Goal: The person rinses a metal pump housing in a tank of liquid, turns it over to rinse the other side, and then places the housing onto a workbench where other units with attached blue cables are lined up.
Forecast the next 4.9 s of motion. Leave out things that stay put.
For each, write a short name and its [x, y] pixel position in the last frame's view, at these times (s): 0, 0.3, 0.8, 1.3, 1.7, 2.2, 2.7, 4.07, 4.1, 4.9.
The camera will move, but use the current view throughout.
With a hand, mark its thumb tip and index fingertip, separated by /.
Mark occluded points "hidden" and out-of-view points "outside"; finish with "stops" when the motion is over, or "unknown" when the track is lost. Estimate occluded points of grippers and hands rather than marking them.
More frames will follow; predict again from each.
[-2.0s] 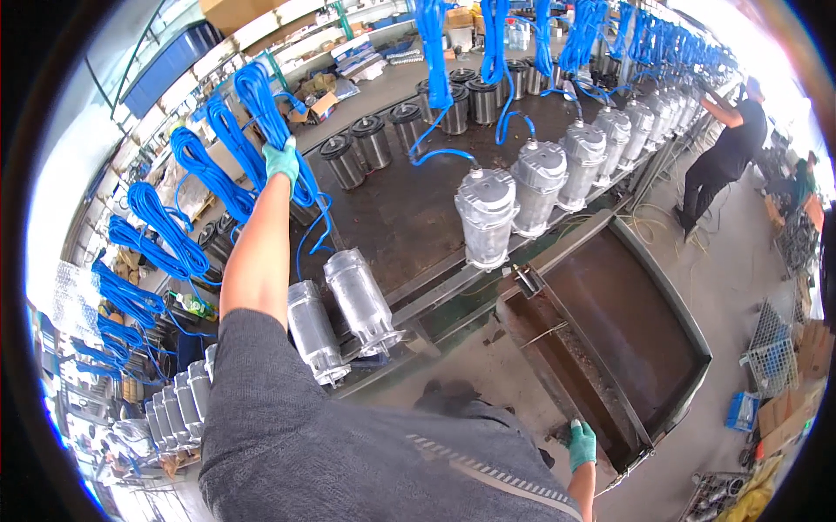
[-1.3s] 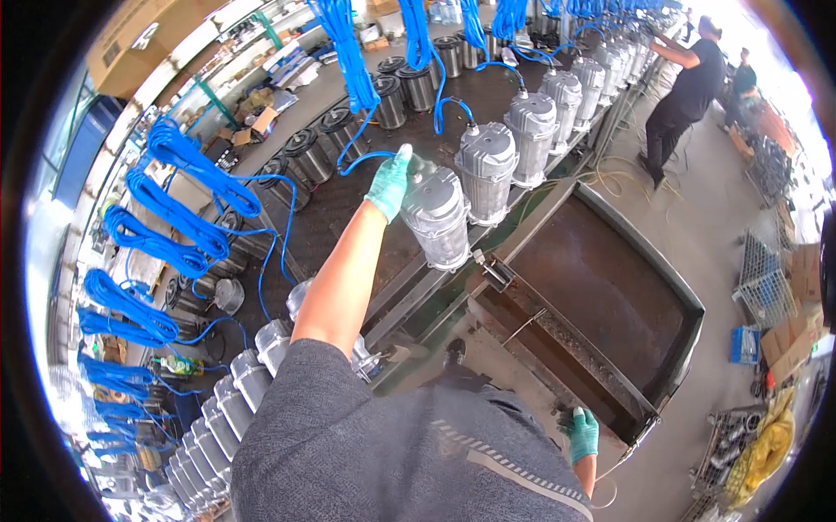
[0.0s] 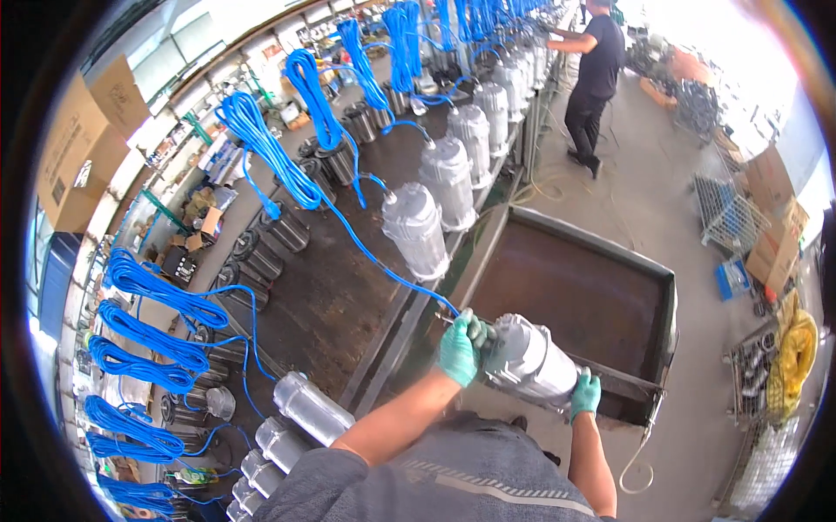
silver metal pump housing: [529, 361] [530, 360] [528, 375] [530, 373] [530, 370] [539, 368] [546, 379] [523, 374] [526, 374] [513, 371]
coiled blue pump cable with plug: [270, 150] [270, 150] [270, 150] [270, 150] [269, 150] [248, 166] [300, 223] [334, 288] stops
left hand: [468, 309]/[472, 333] [464, 306]/[467, 330] [462, 324]/[465, 348] [314, 253]/[315, 263] [302, 176]/[292, 171] [256, 188]/[250, 180] [293, 259]/[291, 245] [460, 349]/[460, 343] [463, 349]/[463, 342] [474, 351]/[469, 352]
right hand: [586, 368]/[580, 376] [586, 365]/[580, 375] [584, 367]/[576, 374] [588, 363]/[576, 367] [587, 359]/[576, 361] [591, 359]/[577, 361] [593, 365]/[581, 366] [590, 369]/[591, 382] [591, 370]/[592, 383] [637, 425]/[650, 424]

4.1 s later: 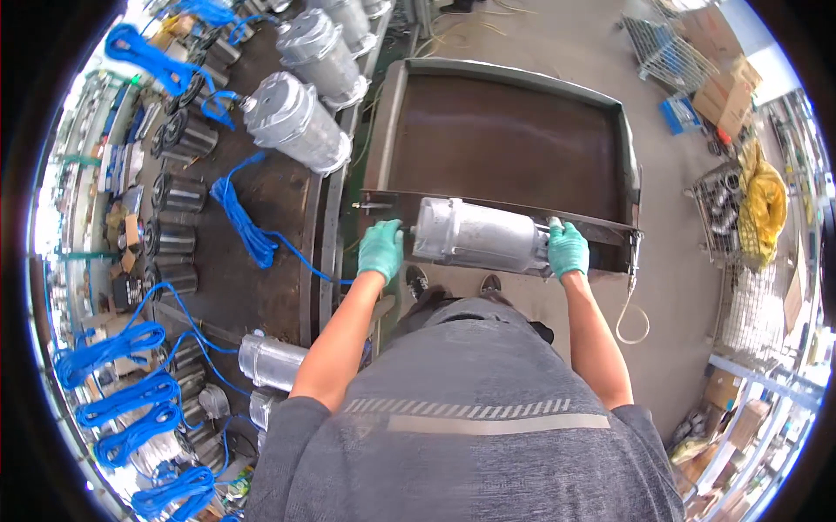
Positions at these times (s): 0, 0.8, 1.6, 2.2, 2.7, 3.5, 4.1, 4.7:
small metal clamp fitting: hidden [628, 251] [602, 259] [555, 228] [549, 229] [552, 232] [551, 228] hidden
left hand: [399, 231]/[397, 223] [411, 230]/[406, 232] [411, 229]/[403, 228] [422, 228]/[414, 229] [428, 230]/[418, 230] [431, 230]/[419, 228] [431, 230]/[419, 228] [419, 227]/[410, 228]
right hand: [553, 219]/[557, 232] [619, 273]/[633, 271] [614, 264]/[616, 249] [567, 248]/[559, 236] [563, 248]/[556, 235] [560, 241]/[568, 240] [557, 250]/[566, 240] [554, 255]/[551, 231]

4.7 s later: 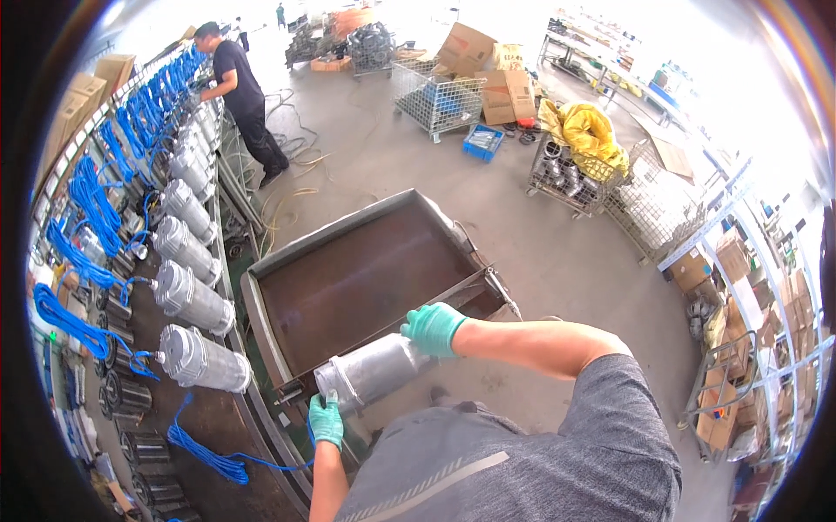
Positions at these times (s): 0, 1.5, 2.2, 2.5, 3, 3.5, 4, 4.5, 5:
left hand: [332, 392]/[328, 397] [328, 392]/[325, 395] [336, 390]/[332, 395] [337, 393]/[332, 397] [334, 390]/[328, 394] [315, 411]/[314, 419] [317, 407]/[308, 402] [334, 391]/[321, 389] [334, 393]/[316, 385]
right hand: [427, 343]/[413, 330] [417, 353]/[407, 343] [406, 342]/[424, 326] [412, 340]/[418, 331] [410, 332]/[423, 327] [407, 332]/[409, 328] [406, 328]/[411, 323] [403, 325]/[414, 320] [501, 304]/[515, 291]

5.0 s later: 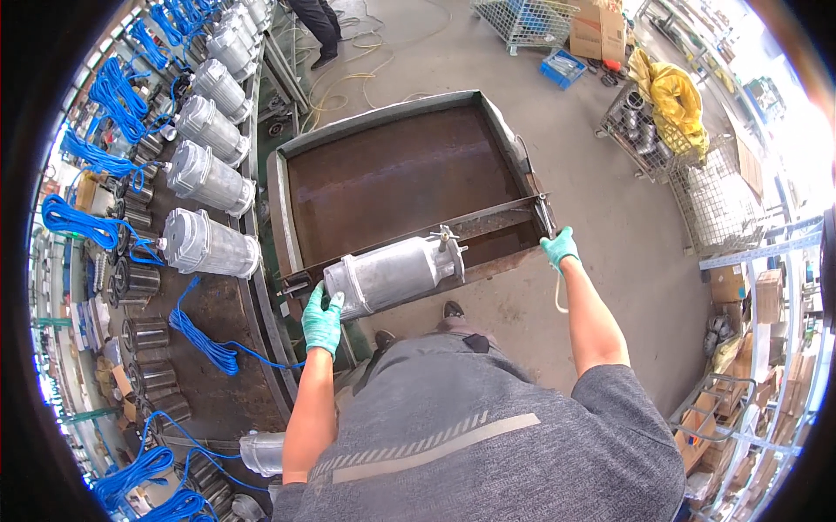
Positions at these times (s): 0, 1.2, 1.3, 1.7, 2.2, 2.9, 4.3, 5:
silver metal pump housing: [389, 275] [388, 275] [388, 274] [388, 274] [388, 274] [392, 274] [402, 267] [413, 265]
metal air nozzle with hose: [547, 221] [450, 238] [448, 235] [450, 235] [448, 235] [551, 216] [549, 225] [549, 225]
metal tube fitting with valve stem: [295, 287] [295, 287] [295, 287] [295, 287] [295, 287] [295, 287] [302, 283] [319, 300]
left hand: [342, 293]/[326, 280] [350, 293]/[330, 281] [351, 293]/[331, 282] [352, 294]/[334, 283] [352, 294]/[333, 284] [341, 296]/[329, 286] [294, 279]/[295, 283] [318, 297]/[317, 301]
right hand: [545, 238]/[563, 230] [446, 243]/[453, 230] [445, 241]/[452, 229] [448, 237]/[453, 229] [448, 235]/[453, 227] [550, 216]/[555, 214] [455, 231]/[459, 221] [459, 229]/[463, 223]

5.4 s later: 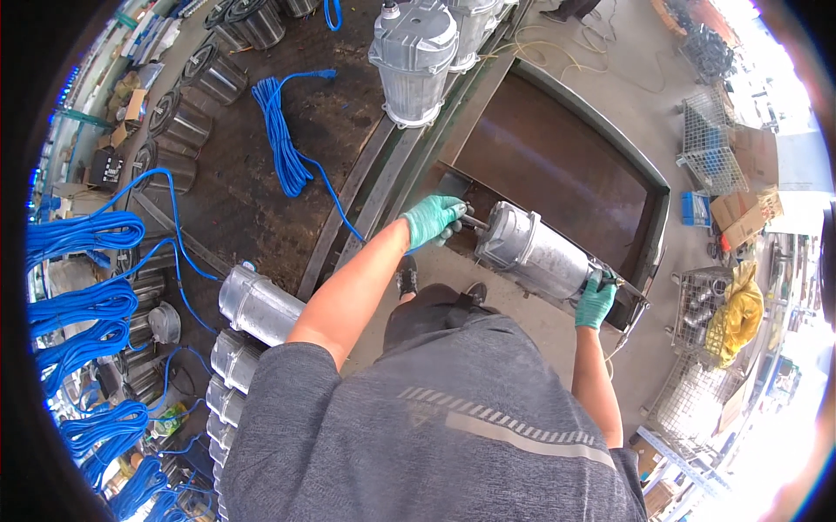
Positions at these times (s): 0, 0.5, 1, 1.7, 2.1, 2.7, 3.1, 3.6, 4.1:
metal tube fitting with valve stem: [470, 221] [470, 221] [466, 218] [452, 217] [457, 216] [450, 215] stops
left hand: [467, 210]/[471, 214] [468, 223]/[467, 207] [459, 229]/[468, 204] [449, 228]/[454, 206] [457, 218]/[462, 208] [450, 219]/[439, 208] [456, 202]/[450, 214] [446, 227]/[433, 213] [446, 224]/[433, 208]
right hand: [596, 271]/[598, 268] [597, 270]/[597, 269] [593, 271]/[595, 270] [582, 268]/[593, 265] stops

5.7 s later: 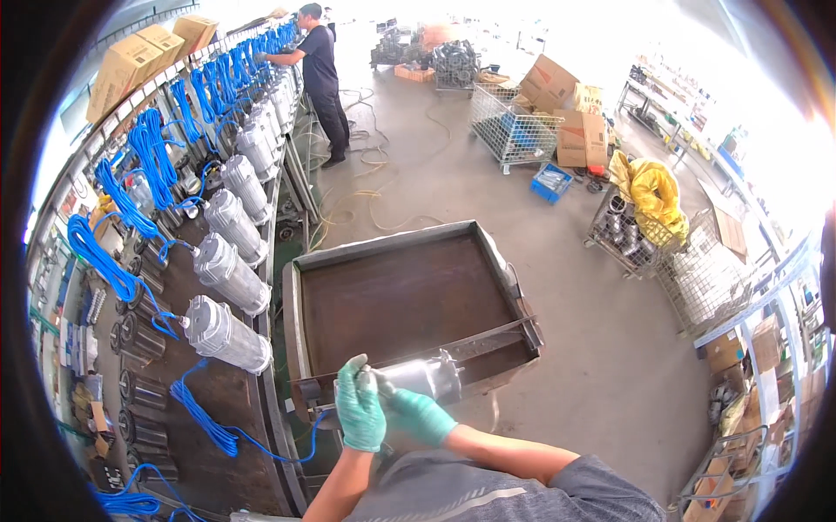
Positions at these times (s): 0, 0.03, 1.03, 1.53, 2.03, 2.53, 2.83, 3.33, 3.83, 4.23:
silver metal pump housing: [415, 382] [415, 382] [395, 392] stops
metal air nozzle with hose: [375, 381] [373, 381] [310, 439] [306, 440] [306, 440] [303, 432] [319, 402] [545, 347] [531, 338] [518, 338]
left hand: [371, 375]/[366, 359] [359, 376]/[357, 363] [303, 403]/[312, 412] [305, 405]/[313, 413] [306, 405]/[312, 413] [291, 401]/[300, 408] [287, 380]/[296, 375] [356, 360]/[368, 356] [270, 445]/[271, 443] [312, 447]/[298, 444]
right hand: [388, 415]/[384, 402] [382, 418]/[378, 404] [441, 367]/[441, 353] [442, 365]/[438, 359] [444, 365]/[442, 354] [439, 369]/[438, 357] [460, 393]/[463, 368] [552, 373]/[554, 370] [538, 353]/[544, 353] [466, 363]/[466, 345]

